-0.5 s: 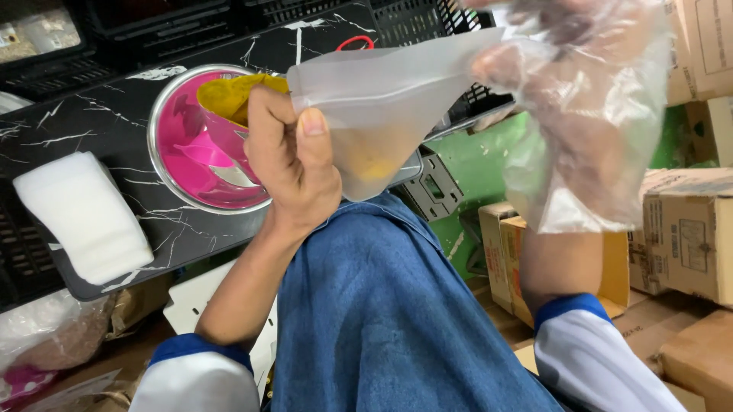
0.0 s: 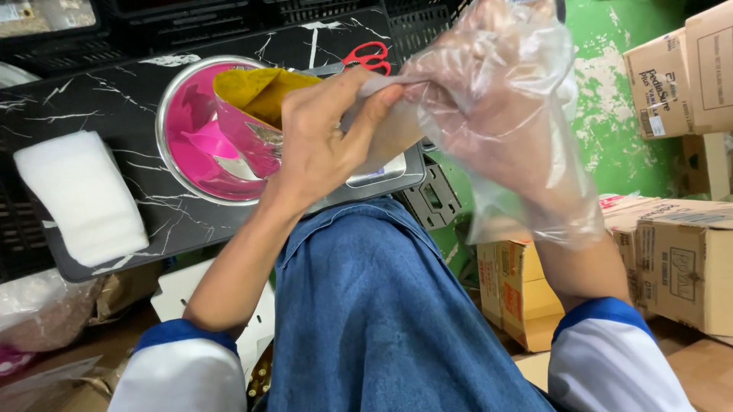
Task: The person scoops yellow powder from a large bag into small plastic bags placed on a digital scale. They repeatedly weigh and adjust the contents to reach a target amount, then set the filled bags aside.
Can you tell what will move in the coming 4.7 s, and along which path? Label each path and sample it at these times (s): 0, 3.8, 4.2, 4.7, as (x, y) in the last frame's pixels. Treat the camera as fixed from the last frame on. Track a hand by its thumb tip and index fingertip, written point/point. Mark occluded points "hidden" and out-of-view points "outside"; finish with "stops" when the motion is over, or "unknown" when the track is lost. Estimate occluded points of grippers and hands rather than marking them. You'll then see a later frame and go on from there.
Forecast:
small translucent zip pouch: (392, 120) (416, 133) (429, 107) (429, 107)
small translucent zip pouch: hidden (39, 256) (214, 165) (250, 57)
left hand: (395, 90)/(388, 88) (4, 299)/(6, 303) (140, 165)/(134, 169) (262, 144)/(282, 144)
right hand: (428, 86)/(419, 67) (428, 138)/(432, 136) (369, 203)/(337, 103) (279, 206)/(278, 102)

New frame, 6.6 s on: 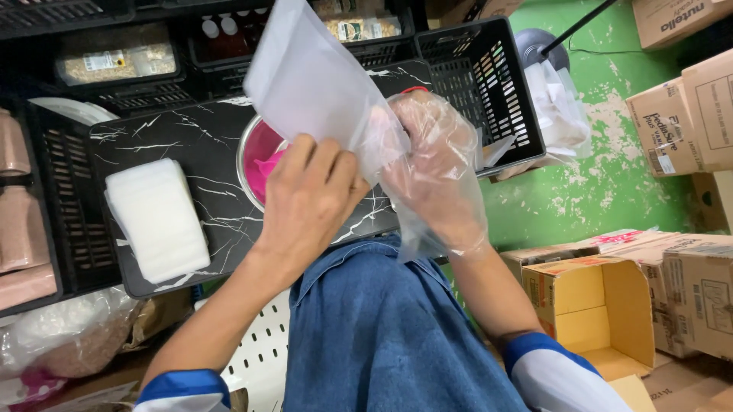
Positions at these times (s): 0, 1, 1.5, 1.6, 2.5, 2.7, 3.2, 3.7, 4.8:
small translucent zip pouch: (321, 94) (316, 114) (320, 116) (322, 122) (312, 202) (286, 285) (266, 283) (288, 231) (302, 220)
large foil bag of yellow powder: (388, 115) (388, 115) (388, 115) (388, 115) (388, 115) (388, 115) (388, 115) (318, 165) (314, 151)
left hand: (349, 164)/(343, 174) (224, 98)/(198, 70) (234, 95)/(212, 83) (234, 98)/(232, 111) (182, 175)/(200, 156) (280, 317)/(323, 235) (217, 275)/(252, 203) (252, 196)/(283, 176) (269, 192)/(289, 182)
right hand: (388, 166)/(390, 150) (353, 202)/(360, 132) (352, 215)/(363, 120) (352, 220)/(364, 120) (365, 225)/(367, 213) (290, 306)/(300, 295) (384, 156)/(376, 167) (358, 132)/(354, 134) (325, 165)/(324, 159)

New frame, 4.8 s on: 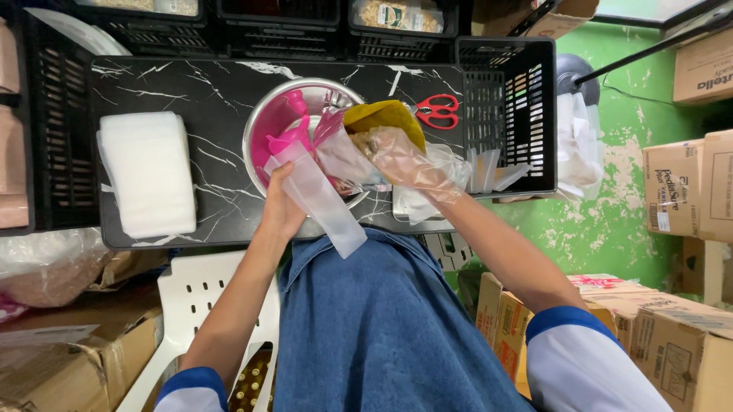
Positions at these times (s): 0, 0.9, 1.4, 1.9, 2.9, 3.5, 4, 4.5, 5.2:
small translucent zip pouch: (317, 199) (275, 169) (321, 147) (358, 144) (335, 164) (331, 154) (346, 148) (331, 163) (327, 168)
metal spoon: hidden (421, 127) (448, 129) (393, 162) hidden (441, 137) (424, 137) (454, 133) (432, 129)
large foil bag of yellow powder: (364, 140) (416, 132) (416, 132) (416, 132) (416, 132) (416, 132) (416, 132) (416, 132) (374, 121)
left hand: (291, 163)/(312, 157) (269, 165)/(257, 115) (346, 181)/(314, 105) (379, 186)/(356, 103) (348, 191)/(319, 133) (354, 181)/(324, 117) (369, 179)/(339, 112) (346, 194)/(319, 128) (340, 201)/(316, 141)
right hand: (356, 150)/(355, 142) (466, 105)/(426, 122) (513, 106)/(466, 126) (371, 173)/(376, 177) (392, 138)/(384, 146) (485, 117)/(448, 132) (463, 99)/(425, 124) (451, 161)/(439, 172) (371, 150)/(372, 154)

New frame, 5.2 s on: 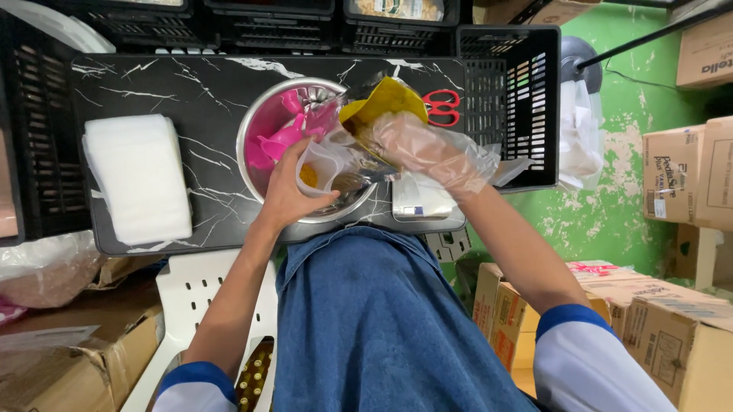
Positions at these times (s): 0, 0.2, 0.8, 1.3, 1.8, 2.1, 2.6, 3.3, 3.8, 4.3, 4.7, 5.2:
small translucent zip pouch: (322, 167) (325, 168) (323, 169) (333, 152) (339, 147) (344, 146) (324, 160) (320, 167) (317, 160) (335, 150) (346, 145) (324, 168)
metal spoon: (428, 138) (423, 137) (409, 135) (432, 134) (459, 124) (422, 138) (449, 138) (389, 150) (418, 143) (451, 133) (352, 164) (381, 157)
large foil bag of yellow powder: (370, 124) (368, 135) (404, 143) (404, 143) (404, 143) (404, 143) (404, 143) (404, 143) (404, 143) (404, 143) (404, 143) (383, 135)
left hand: (336, 201)/(310, 139) (336, 202)/(309, 140) (346, 187)/(313, 138) (357, 176)/(323, 115) (362, 171)/(327, 110) (372, 171)/(335, 106) (348, 183)/(312, 123) (339, 186)/(301, 130) (343, 181)/(299, 124) (362, 174)/(321, 112) (375, 175)/(335, 108) (343, 192)/(313, 137)
right hand: (367, 148)/(368, 152) (374, 159)/(378, 164) (437, 112)/(413, 130) (475, 106)/(438, 129) (543, 90)/(493, 118) (484, 98)/(448, 129) (428, 149)/(420, 154) (415, 141)/(406, 143) (450, 123)/(422, 140) (537, 103)/(491, 132) (363, 180)/(351, 169) (380, 146)/(382, 149)

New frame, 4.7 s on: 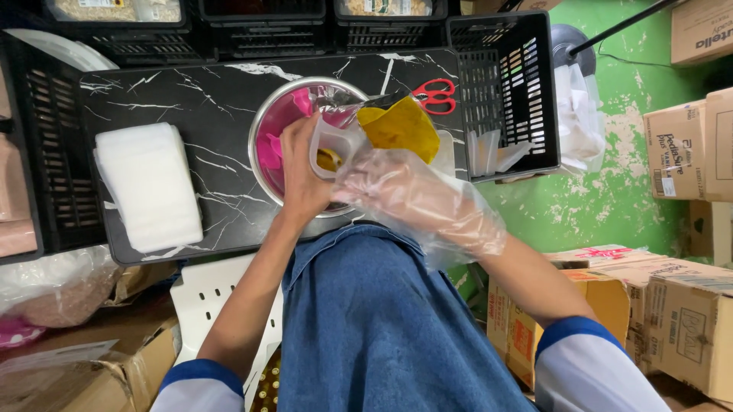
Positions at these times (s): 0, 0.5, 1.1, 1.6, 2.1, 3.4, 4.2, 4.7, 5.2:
small translucent zip pouch: (333, 150) (317, 174) (309, 170) (323, 158) (339, 149) (308, 139) (329, 125) (331, 168) (412, 187)
metal spoon: (341, 168) (368, 159) (406, 146) (432, 135) (347, 167) (443, 120) (351, 148) (388, 142) (391, 137)
large foil bag of yellow powder: (389, 129) (367, 136) (386, 116) stops
left hand: (365, 177)/(320, 115) (337, 197)/(303, 145) (332, 183)/(293, 138) (347, 179)/(309, 122) (369, 174)/(328, 113) (337, 156)/(312, 91) (360, 150)/(315, 92) (362, 214)/(354, 115) (411, 236)/(469, 147)
right hand: (354, 182)/(341, 173) (369, 149)/(371, 151) (433, 116)/(407, 135) (498, 97)/(460, 128) (353, 185)/(354, 194) (511, 96)/(478, 118) (447, 125)/(435, 119) (436, 140)/(444, 111) (485, 176)/(559, 91)

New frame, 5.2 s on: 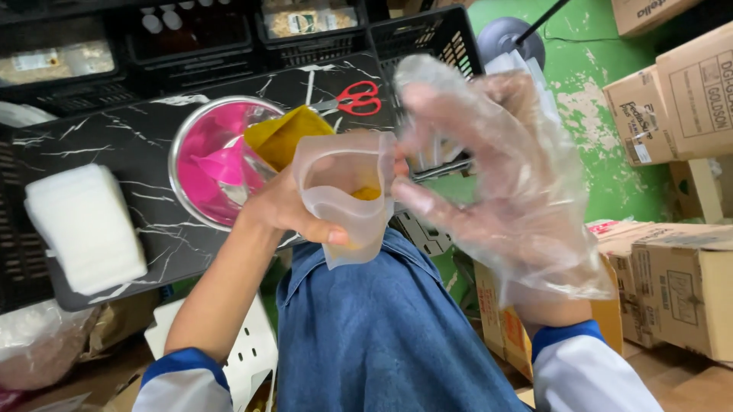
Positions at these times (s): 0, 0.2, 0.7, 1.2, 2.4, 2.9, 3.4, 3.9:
small translucent zip pouch: (346, 192) (376, 171) (355, 161) (354, 162) (267, 212) (245, 170) (261, 177) (272, 191)
metal spoon: (326, 151) (323, 148) (314, 140) (314, 140) (314, 140) hidden hidden hidden
large foil bag of yellow powder: (281, 143) (281, 143) (281, 143) (281, 143) (281, 143) (323, 144) (326, 147) (334, 138)
left hand: (344, 238)/(390, 147) (393, 208)/(413, 123) (386, 194)/(331, 127) (338, 190)/(321, 129) (310, 242)/(279, 154) (285, 177)/(228, 136) (287, 178)/(242, 153) (300, 188)/(246, 165)
right hand: (386, 170)/(408, 83) (406, 134)/(405, 72) (461, 147)/(483, 77) (446, 153)/(457, 100) (367, 214)/(361, 219) (364, 143)/(366, 159) (366, 119)/(369, 139) (384, 112)/(385, 125)

